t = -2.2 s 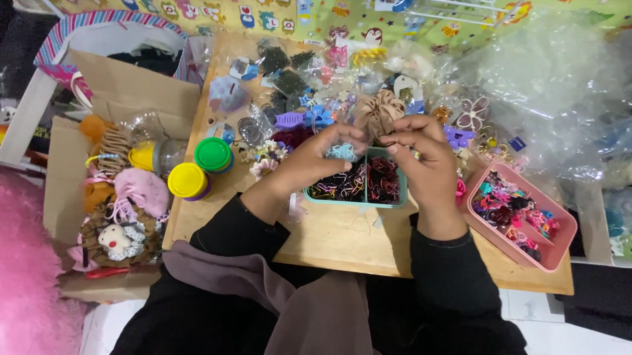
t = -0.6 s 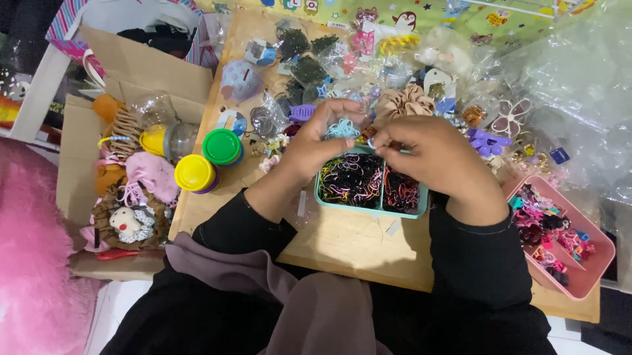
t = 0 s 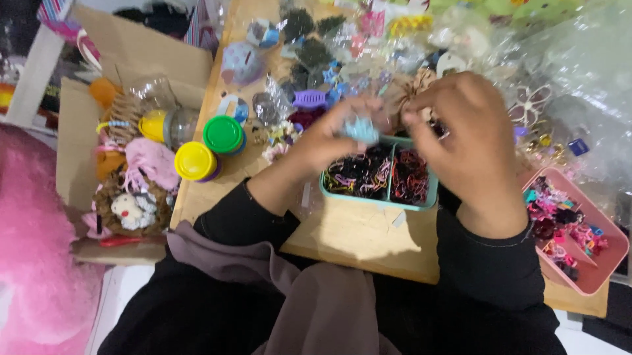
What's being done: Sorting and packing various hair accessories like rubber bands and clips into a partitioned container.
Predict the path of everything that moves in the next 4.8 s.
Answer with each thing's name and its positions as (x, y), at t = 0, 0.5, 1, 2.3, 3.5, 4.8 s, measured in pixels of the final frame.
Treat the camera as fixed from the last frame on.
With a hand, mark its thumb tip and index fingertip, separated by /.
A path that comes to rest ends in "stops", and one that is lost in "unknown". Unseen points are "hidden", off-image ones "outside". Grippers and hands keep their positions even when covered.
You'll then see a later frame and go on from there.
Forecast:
small clear bag of light blue rubber bands: (360, 129) (332, 98) (334, 99) (333, 99) (335, 100) (343, 105)
left hand: (366, 145)/(378, 105) (339, 109)/(337, 73) (341, 110)/(339, 74) (340, 110)/(337, 76) (344, 114)/(340, 77) (352, 119)/(353, 82)
right hand: (407, 108)/(416, 110) (366, 164)/(362, 167) (378, 156)/(366, 153) (376, 155)/(367, 158) (380, 142)/(369, 142) (370, 158)/(360, 161)

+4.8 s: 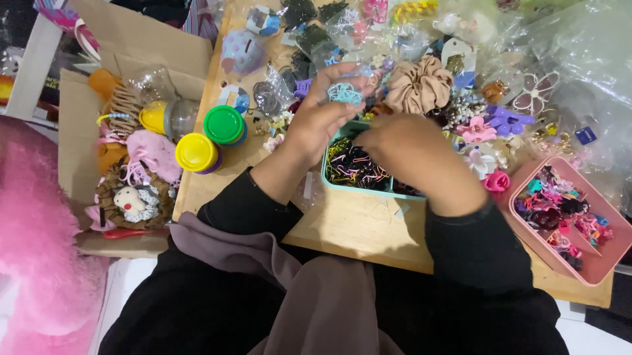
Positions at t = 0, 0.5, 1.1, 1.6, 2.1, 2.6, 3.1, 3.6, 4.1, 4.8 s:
small clear bag of light blue rubber bands: (344, 94) (344, 95) (351, 105) (350, 105) (362, 121) (350, 100) (343, 97) (334, 96) (335, 96) (340, 97)
single light blue rubber band: hidden hidden hidden (370, 143) (389, 107) hidden hidden hidden hidden hidden
left hand: (354, 108)/(354, 70) (351, 110)/(353, 72) (361, 117)/(365, 81) (360, 119)/(365, 80) (369, 140)/(381, 97) (363, 113)/(360, 78) (353, 112)/(349, 76) (341, 109)/(333, 74) (341, 107)/(335, 74) (344, 107)/(339, 75)
right hand: (372, 148)/(362, 152) (374, 139)/(379, 147) (379, 141)/(378, 140) (379, 139)/(386, 143) (399, 104)/(399, 101) (427, 111)/(418, 103) (371, 167)/(384, 177) (355, 178)/(355, 187) (390, 150)/(378, 150) (385, 146)/(374, 146)

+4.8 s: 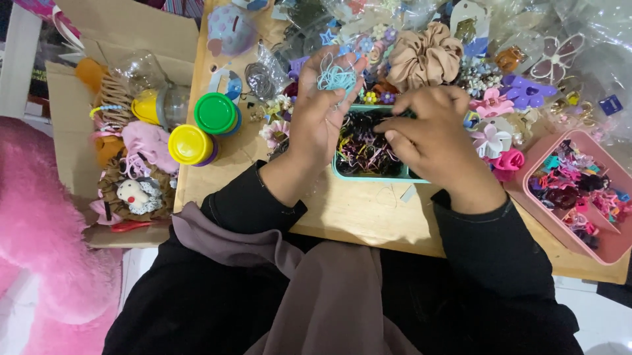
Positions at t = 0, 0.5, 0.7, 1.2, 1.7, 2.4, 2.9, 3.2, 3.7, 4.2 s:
small clear bag of light blue rubber bands: (337, 78) (335, 78) (337, 76) (335, 77) (336, 76) (336, 76) (341, 75) (370, 97) (393, 122) (388, 114)
left hand: (341, 90)/(335, 53) (340, 87)/(333, 52) (340, 89)/(334, 51) (341, 87)/(334, 52) (341, 88)/(334, 53) (342, 87)/(333, 51) (345, 89)/(339, 50) (371, 84)/(391, 66) (380, 113)/(396, 90) (373, 102)/(382, 83)
right hand: (388, 130)/(376, 130) (382, 156)/(374, 153) (397, 124)/(410, 140) (397, 145)/(410, 155) (390, 140)/(383, 140) (388, 140)/(383, 135) (386, 149)/(373, 140) (412, 122)/(414, 98) (410, 122)/(423, 113) (401, 131)/(412, 126)

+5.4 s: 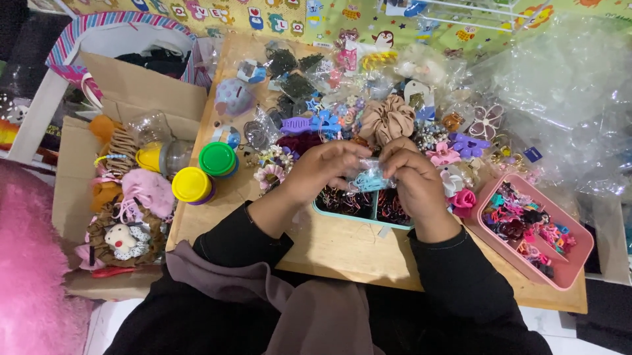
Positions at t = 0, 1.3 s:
small clear bag of light blue rubber bands: (369, 178) (360, 170)
left hand: (350, 155)/(363, 152) (357, 159)/(352, 132)
right hand: (389, 170)/(384, 174) (371, 167)/(371, 162)

